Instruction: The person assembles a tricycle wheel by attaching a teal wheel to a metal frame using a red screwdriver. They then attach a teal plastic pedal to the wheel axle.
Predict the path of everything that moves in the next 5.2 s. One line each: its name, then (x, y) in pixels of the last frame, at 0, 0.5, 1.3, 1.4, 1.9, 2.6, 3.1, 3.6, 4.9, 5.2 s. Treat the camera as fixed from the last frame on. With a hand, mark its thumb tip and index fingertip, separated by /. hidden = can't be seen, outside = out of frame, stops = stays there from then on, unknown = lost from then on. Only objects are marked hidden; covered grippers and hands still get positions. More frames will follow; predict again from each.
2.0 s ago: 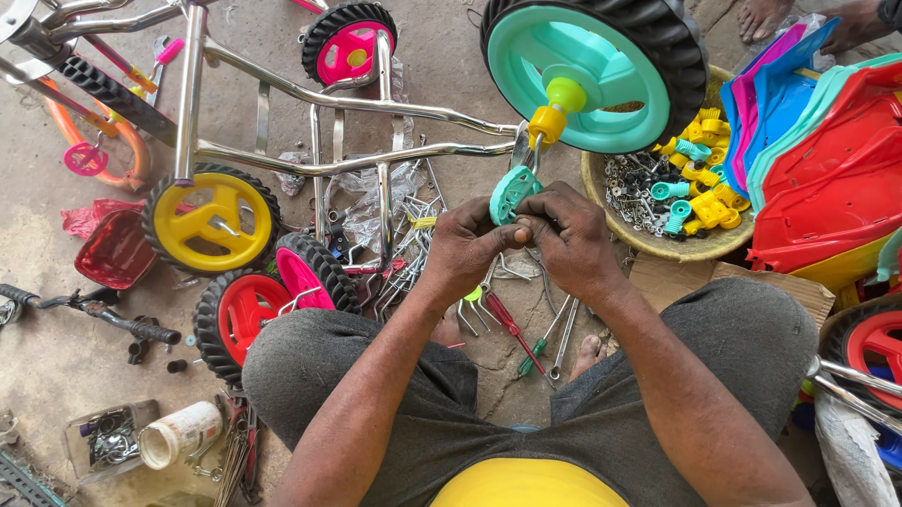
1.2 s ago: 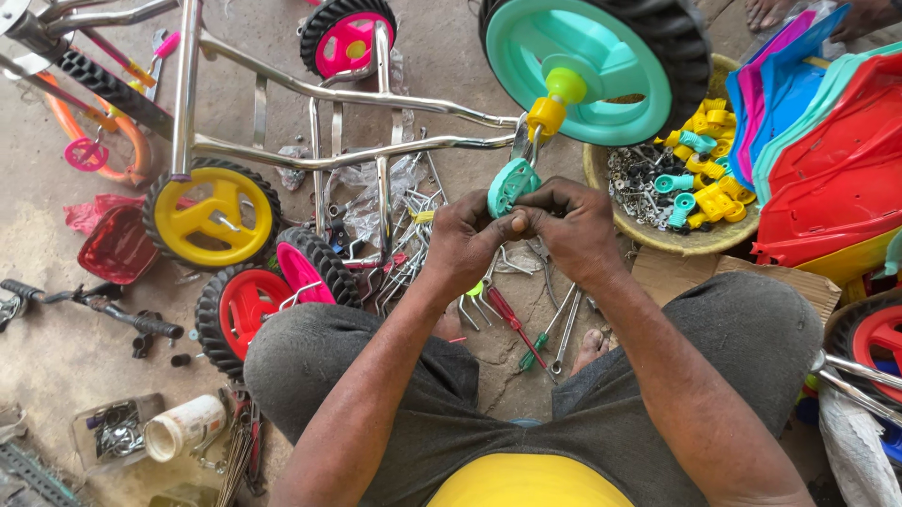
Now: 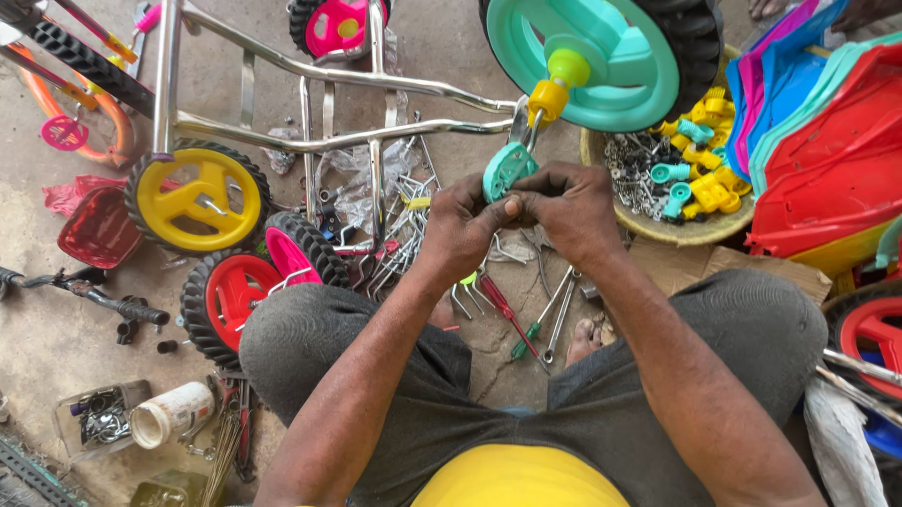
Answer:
left hand: (516, 204)/(515, 194) (524, 206)/(516, 198) (521, 219)/(519, 201) (519, 215)/(520, 201) (520, 219)/(521, 199) (535, 214)/(517, 203) (528, 214)/(519, 202) stops

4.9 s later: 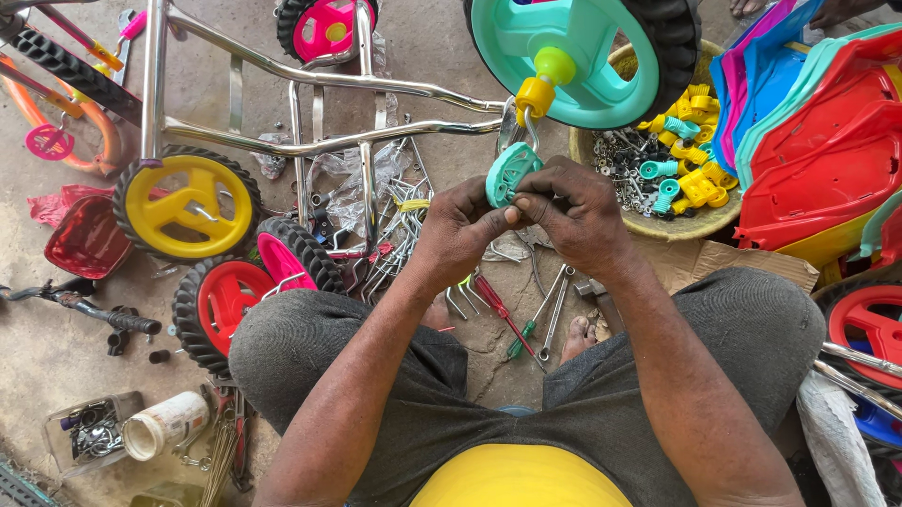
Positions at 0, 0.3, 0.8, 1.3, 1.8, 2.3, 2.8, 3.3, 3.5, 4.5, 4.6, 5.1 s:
teal plastic pedal: (513, 173) (514, 174) (509, 178) (509, 180) (509, 181) (511, 184) (505, 181) (489, 171) (490, 165) (503, 187) (505, 186) (513, 184)
left hand: (517, 214)/(517, 196) (520, 218)/(518, 197) (529, 215)/(512, 197) (529, 217)/(512, 198) (531, 216)/(515, 204) (530, 222)/(513, 209) (521, 216)/(510, 207) (508, 201)/(502, 188) (507, 201)/(507, 186) (490, 196)/(509, 191) (493, 193)/(512, 188) (504, 192)/(513, 195)
right hand: (519, 204)/(523, 194) (516, 202)/(521, 197) (514, 202)/(519, 198) (517, 204)/(520, 202) (517, 203)/(522, 201) (515, 209)/(521, 204) (507, 207)/(516, 202) (497, 198)/(506, 193) (502, 199)/(506, 191) (540, 168)/(538, 162) (543, 168)/(519, 171) (497, 217)/(493, 222)

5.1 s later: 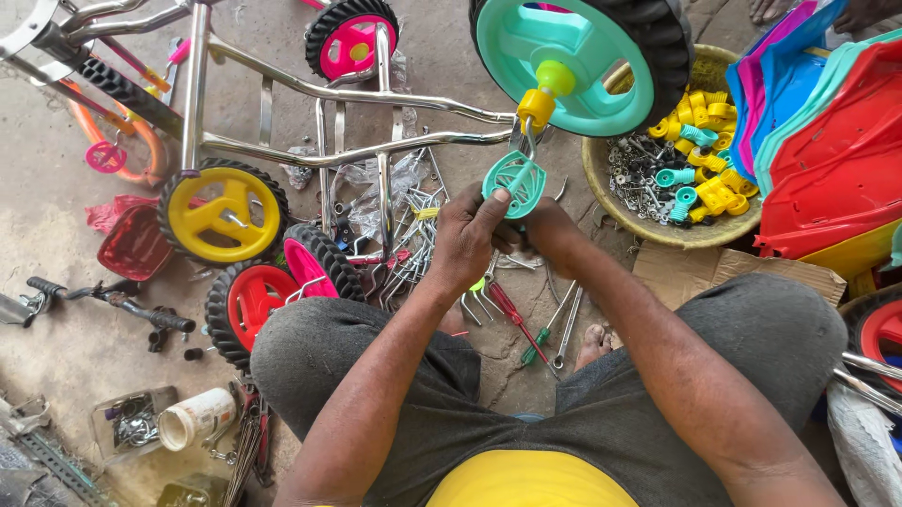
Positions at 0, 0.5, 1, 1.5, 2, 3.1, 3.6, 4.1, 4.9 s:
small teal pedal cap: hidden hidden (567, 190) (542, 196) (515, 201) hidden hidden hidden hidden
left hand: (503, 192)/(514, 195) (509, 213)/(500, 188) (504, 211)/(495, 186) (505, 213)/(496, 191) (500, 213)/(496, 185) (505, 213)/(504, 194) (498, 216)/(501, 193) (513, 214)/(508, 195) (512, 209)/(503, 199)
right hand: (501, 216)/(498, 222) (568, 192)/(556, 178) (581, 183)/(558, 171) (569, 189)/(555, 175) (525, 205)/(517, 191) (506, 209)/(508, 196) (507, 204)/(510, 196) (510, 201)/(516, 188) (504, 202)/(512, 195)

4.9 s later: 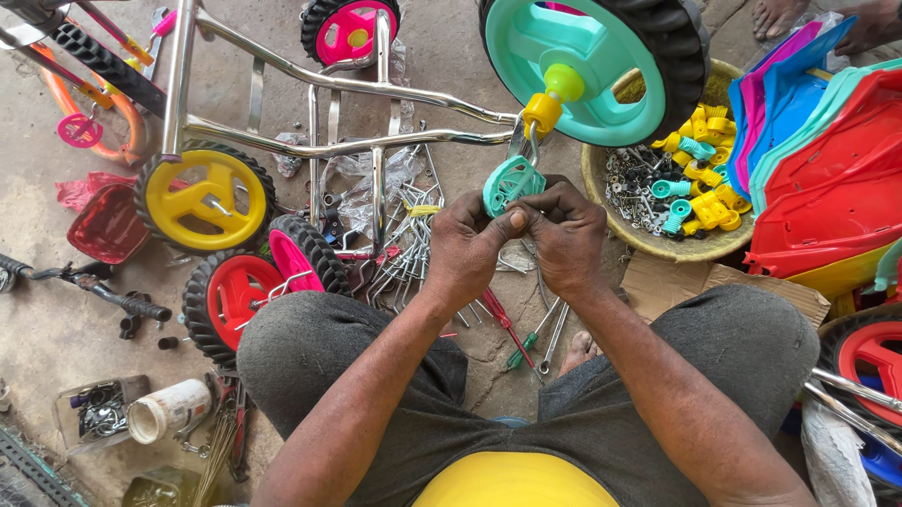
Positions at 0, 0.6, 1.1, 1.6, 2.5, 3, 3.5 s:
teal plastic pedal: (513, 186) (514, 186) (516, 183) (518, 191) (500, 162) (495, 168) (498, 170)
teal wheel with black tyre: (589, 62) (589, 62) (589, 62) (589, 62) (589, 62) (553, 39) (557, 52)
left hand: (523, 219)/(513, 209) (520, 218)/(509, 212) (526, 216)/(512, 213) (515, 219)/(520, 203) (499, 173)/(480, 191) (210, 43)/(189, 28) (230, 69)/(208, 75)
right hand: (514, 211)/(522, 205) (510, 211)/(521, 210) (518, 201)/(529, 202) (532, 201)/(539, 194) (526, 202)/(528, 192) (523, 194)/(523, 179) (552, 153)/(512, 137)

